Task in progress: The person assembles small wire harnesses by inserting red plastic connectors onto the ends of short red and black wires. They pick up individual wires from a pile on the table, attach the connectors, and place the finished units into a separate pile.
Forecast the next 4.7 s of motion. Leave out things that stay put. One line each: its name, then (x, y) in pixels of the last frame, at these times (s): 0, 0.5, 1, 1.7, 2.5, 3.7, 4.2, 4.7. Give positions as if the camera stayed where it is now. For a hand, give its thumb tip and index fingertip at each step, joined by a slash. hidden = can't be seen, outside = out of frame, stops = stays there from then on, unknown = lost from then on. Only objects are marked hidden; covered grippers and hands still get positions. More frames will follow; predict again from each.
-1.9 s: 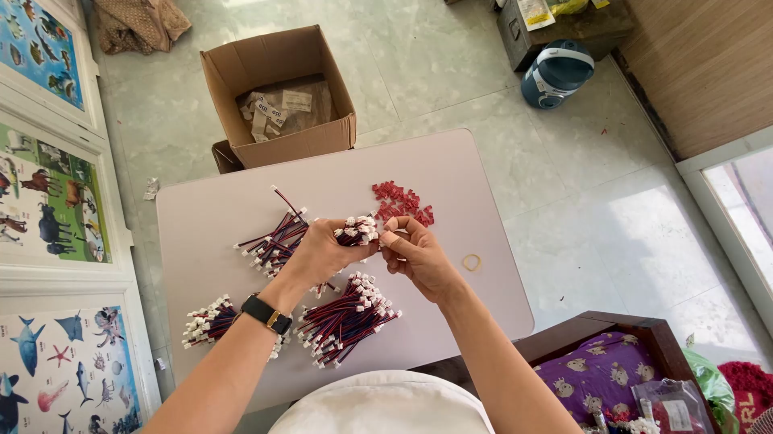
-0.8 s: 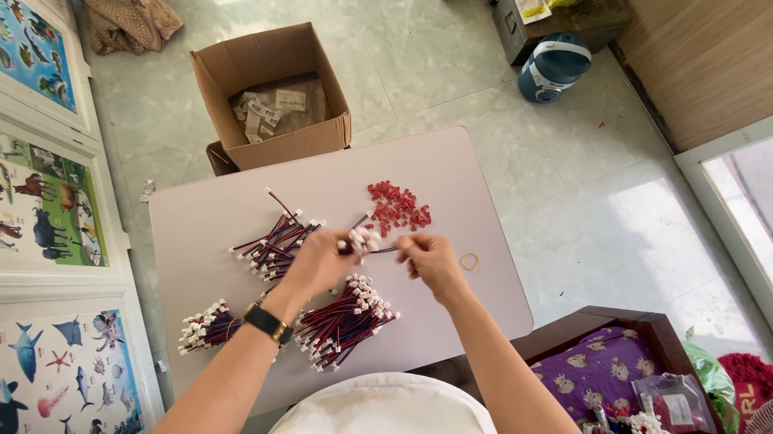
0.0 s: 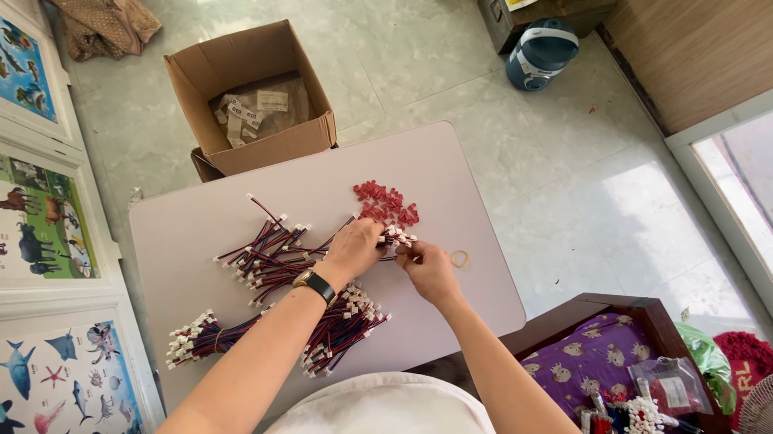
bundle of red and black wires with white plugs: (390, 239) (357, 224) (391, 250) (377, 238) (354, 242) (299, 232) (376, 228) (339, 225)
red and black wire with white plugs: (389, 258) (365, 263) (398, 268) (405, 257) (375, 257) hidden hidden hidden
red and black wire with white plugs: hidden hidden hidden hidden hidden (328, 266) (363, 260) (351, 252)
left hand: (383, 245)/(377, 242) (375, 241)/(374, 234) (389, 268)/(383, 259) (404, 260)/(394, 256) (378, 262)/(377, 249) (309, 245)/(309, 244) (370, 241)/(362, 233) (359, 241)/(342, 244)
right hand: (399, 263)/(399, 256) (384, 245)/(384, 241) (415, 270)/(412, 263) (421, 253)/(414, 247) (384, 249)/(380, 254) (344, 275)/(350, 274) (369, 263)/(370, 260) (363, 243)/(360, 248)

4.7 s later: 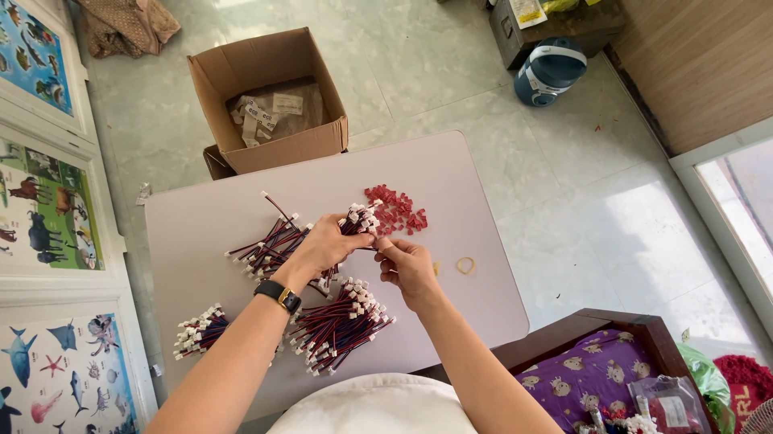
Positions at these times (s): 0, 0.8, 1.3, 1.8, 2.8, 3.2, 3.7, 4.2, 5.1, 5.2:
bundle of red and black wires with white plugs: (358, 221) (355, 242) (350, 238) (334, 241) (376, 226) (343, 211) (360, 216) (365, 221) (324, 220) (308, 217)
red and black wire with white plugs: hidden hidden hidden hidden (327, 202) (396, 158) (377, 224) (386, 227) hidden hidden
left hand: (376, 238)/(360, 239) (369, 250)/(371, 242) (366, 255)/(365, 246) (352, 252)/(343, 251) (366, 237)/(362, 230) (357, 223)/(352, 221) (376, 230)/(373, 230) (379, 234)/(374, 230) (340, 226)/(335, 234) (326, 226)/(323, 239)
right hand: (379, 240)/(374, 246) (379, 243)/(377, 245) (373, 246)/(376, 236) (357, 239)/(356, 241) (362, 191)/(360, 185) (428, 179)/(430, 167) (382, 222)/(383, 221) (394, 234)/(390, 222) (358, 253)/(357, 258) (355, 264)/(349, 262)

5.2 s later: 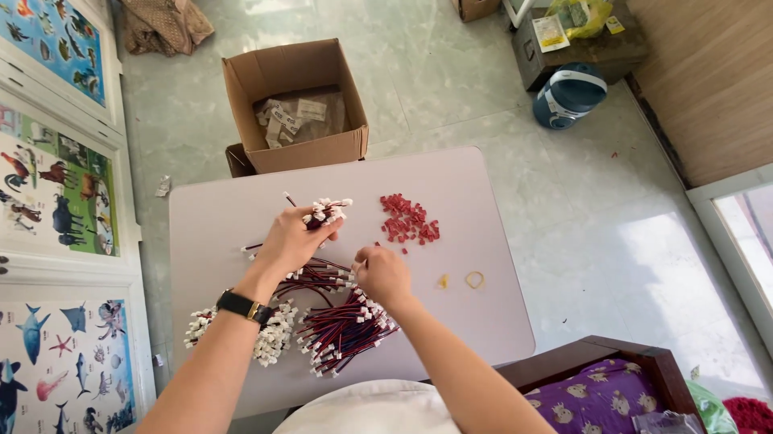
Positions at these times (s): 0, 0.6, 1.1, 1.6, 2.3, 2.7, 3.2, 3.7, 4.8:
bundle of red and black wires with white plugs: (321, 216) (390, 218) (361, 233) (349, 234) (334, 238) (295, 251) (185, 254) (301, 228) (401, 227)
red and black wire with white plugs: (339, 265) (363, 255) (373, 250) (370, 247) (350, 237) (314, 249) hidden hidden hidden
red and black wire with white plugs: hidden hidden hidden hidden hidden hidden (309, 256) (330, 256) (457, 247)
left hand: (338, 226)/(335, 239) (386, 234)/(377, 227) (376, 245)/(374, 239) (367, 249)/(367, 249) (350, 247)/(348, 248) (315, 256)/(308, 258) (215, 240)/(227, 267) (303, 238)/(298, 236) (421, 245)/(404, 246)
right hand: (363, 266)/(358, 263) (372, 266)/(368, 256) (384, 241)/(375, 246) (374, 239)/(379, 233) (361, 234)/(359, 243) (322, 243)/(323, 250) (336, 253)/(336, 242) (359, 264)/(361, 257) (472, 256)/(471, 250)

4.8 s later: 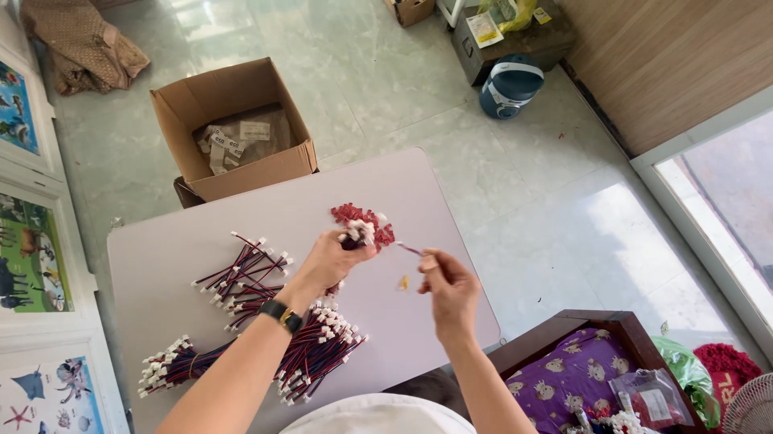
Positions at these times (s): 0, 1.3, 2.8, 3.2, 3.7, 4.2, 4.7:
bundle of red and black wires with white plugs: (355, 237) (324, 267) (309, 303) (286, 294) (347, 327) hidden hidden
red and black wire with white plugs: (411, 250) (343, 267) (321, 286) hidden hidden hidden hidden
left hand: (377, 252)/(361, 256) (341, 283)/(337, 277) (327, 324)/(319, 323) (313, 317)/(298, 315) (342, 360)/(342, 313) (285, 311)/(295, 289) (257, 283)/(249, 280)
right hand: (426, 255)/(425, 250) (354, 266)/(350, 271) (338, 280)/(325, 276) (356, 280)/(359, 282) (365, 377)/(353, 361) (364, 341)/(362, 352) (357, 333)/(360, 345)

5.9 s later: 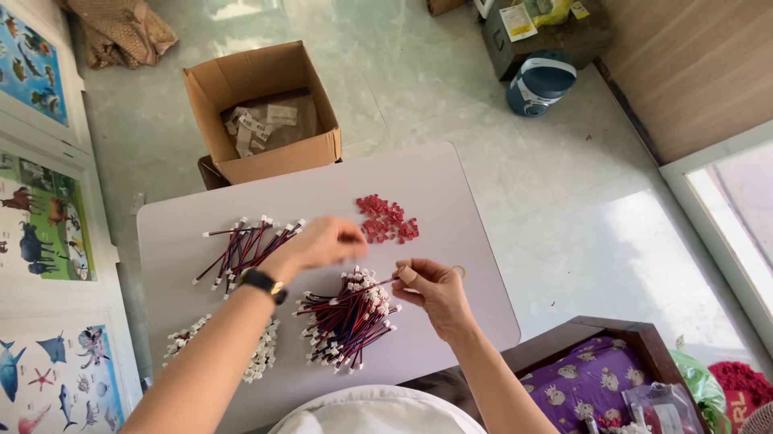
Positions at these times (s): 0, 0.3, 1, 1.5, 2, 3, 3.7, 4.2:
red and black wire with white plugs: (372, 286) (382, 263) (408, 267) (409, 260) (379, 253) (356, 253) (364, 234) (368, 223)
red and black wire with white plugs: hidden hidden hidden hidden hidden hidden (347, 278) (376, 268)
left hand: (365, 254)/(363, 255) (360, 232)/(357, 231) (364, 237)/(363, 238) (366, 234)/(362, 239) (389, 241)/(392, 240) (368, 255)/(370, 253) (357, 257)/(358, 266) (378, 232)/(374, 231)
right hand: (400, 270)/(399, 266) (417, 258)/(414, 257) (444, 261)/(439, 263) (441, 253)/(437, 255) (394, 241)/(387, 243) (376, 250)/(372, 257) (379, 250)/(376, 248) (403, 249)/(400, 251)

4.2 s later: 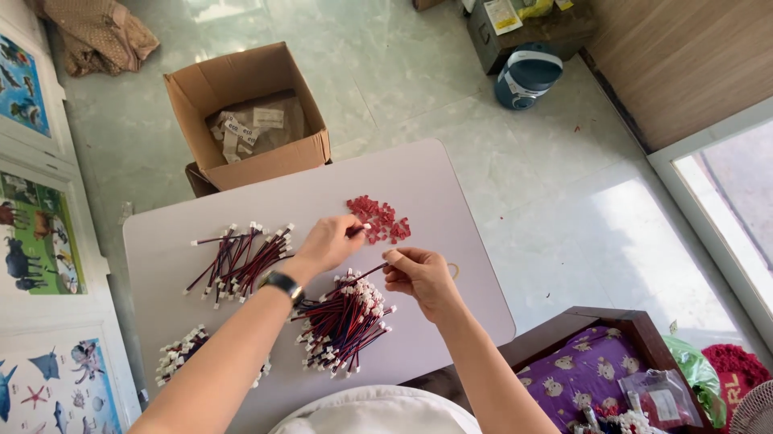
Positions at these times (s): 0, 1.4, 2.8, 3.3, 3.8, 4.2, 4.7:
red and black wire with white plugs: (355, 229) (342, 261) (333, 231) (327, 220) (313, 215) (332, 237) (332, 242)
red and black wire with white plugs: hidden hidden (332, 267) (357, 272) (341, 267) (340, 261) (349, 262)
left hand: (365, 238)/(361, 236) (358, 266)/(363, 258) (339, 240)/(336, 237) (328, 232)/(330, 228) (329, 232)/(322, 234) (352, 249)/(353, 250) (349, 261)/(351, 254)
right hand: (390, 254)/(387, 256) (372, 248)/(367, 253) (369, 253)/(366, 254) (393, 261)/(388, 262) (373, 252)/(371, 254) (354, 248)/(352, 247) (359, 252)/(355, 258)

